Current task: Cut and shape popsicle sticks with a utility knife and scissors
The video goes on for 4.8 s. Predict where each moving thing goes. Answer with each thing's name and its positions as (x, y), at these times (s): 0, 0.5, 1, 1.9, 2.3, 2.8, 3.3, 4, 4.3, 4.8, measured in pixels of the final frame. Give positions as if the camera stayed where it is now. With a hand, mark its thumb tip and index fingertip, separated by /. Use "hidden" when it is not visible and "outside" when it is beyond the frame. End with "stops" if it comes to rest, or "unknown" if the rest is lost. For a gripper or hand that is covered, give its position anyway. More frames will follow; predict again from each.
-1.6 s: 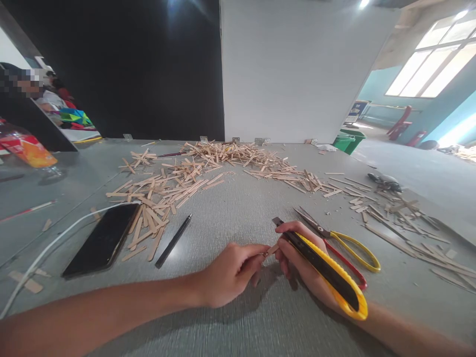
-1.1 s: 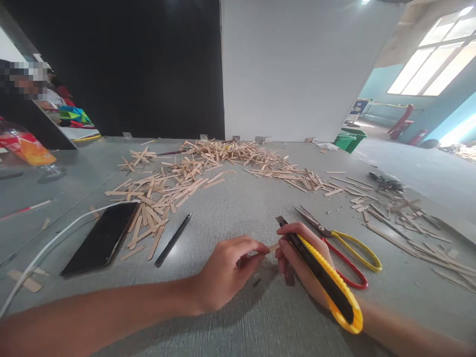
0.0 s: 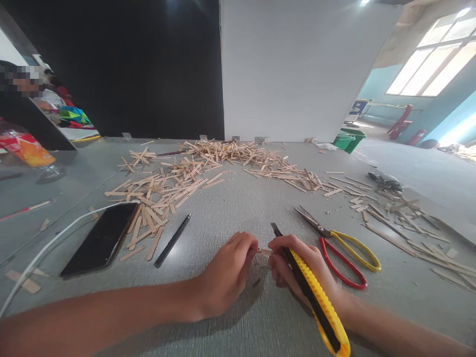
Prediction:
yellow and black utility knife: (312, 290) (332, 279) (325, 275) (323, 252) (324, 265) (311, 268) (310, 284) (332, 286) (329, 286) (326, 284)
wooden popsicle stick: (264, 252) (265, 243) (259, 234) (260, 233) (255, 231) (254, 239) (249, 244) (251, 234) (257, 241) (257, 243)
left hand: (257, 247)/(257, 261) (262, 249)/(268, 258) (259, 243)/(262, 237) (261, 243)/(263, 239) (254, 234)/(254, 233) (254, 230)/(258, 240) (248, 232)/(250, 249) (262, 244)/(260, 239) (266, 252)/(266, 243) (268, 253)/(267, 249)
right hand: (273, 260)/(270, 256) (293, 238)/(283, 224) (276, 250)/(273, 245) (283, 238)/(278, 243) (278, 241)/(272, 235) (271, 246)/(263, 240) (264, 262)/(253, 267) (281, 254)/(279, 252) (278, 259)/(277, 257) (276, 260)/(274, 256)

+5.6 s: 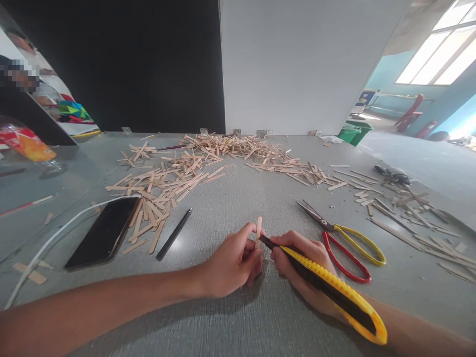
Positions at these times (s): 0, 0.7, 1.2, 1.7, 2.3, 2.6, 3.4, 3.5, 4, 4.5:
yellow and black utility knife: (326, 283) (323, 275) (321, 287) (318, 297) (324, 281) (326, 280) (304, 297) (303, 297) (300, 301) (298, 303)
wooden popsicle stick: (258, 238) (257, 238) (257, 238) (258, 233) (274, 244) (273, 243) (265, 241) (265, 241) (261, 243) (258, 247)
left hand: (267, 249)/(266, 247) (267, 248)/(265, 246) (267, 246)/(266, 244) (270, 243)/(271, 230) (270, 249)/(273, 262) (265, 245)/(270, 259) (262, 238)/(266, 242) (262, 239)/(265, 242) (257, 246)/(262, 249) (256, 249)/(259, 254)
right hand: (272, 251)/(270, 255) (272, 248)/(272, 255) (269, 255)/(272, 262) (270, 263)/(262, 261) (284, 237)/(274, 227) (284, 238)/(275, 229) (278, 264)/(265, 243) (278, 265)/(264, 243) (277, 270)/(260, 252) (277, 273)/(257, 254)

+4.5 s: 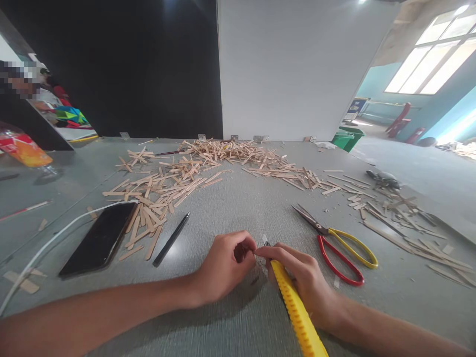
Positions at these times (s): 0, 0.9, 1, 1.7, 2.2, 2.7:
yellow and black utility knife: (293, 306) (311, 274) (311, 274) (309, 278) (312, 274) (284, 267)
wooden popsicle stick: (255, 252) (261, 247) (261, 247) (261, 248) (261, 239) (266, 228)
left hand: (253, 253)/(256, 259) (251, 245)/(255, 253) (252, 247)/(254, 255) (249, 248)/(254, 260) (253, 238)/(254, 244) (250, 229)/(258, 231)
right hand: (274, 277)/(253, 258) (268, 242)/(264, 239) (268, 242)/(263, 240) (268, 243)/(262, 242) (274, 236)/(268, 231) (284, 246)/(266, 224)

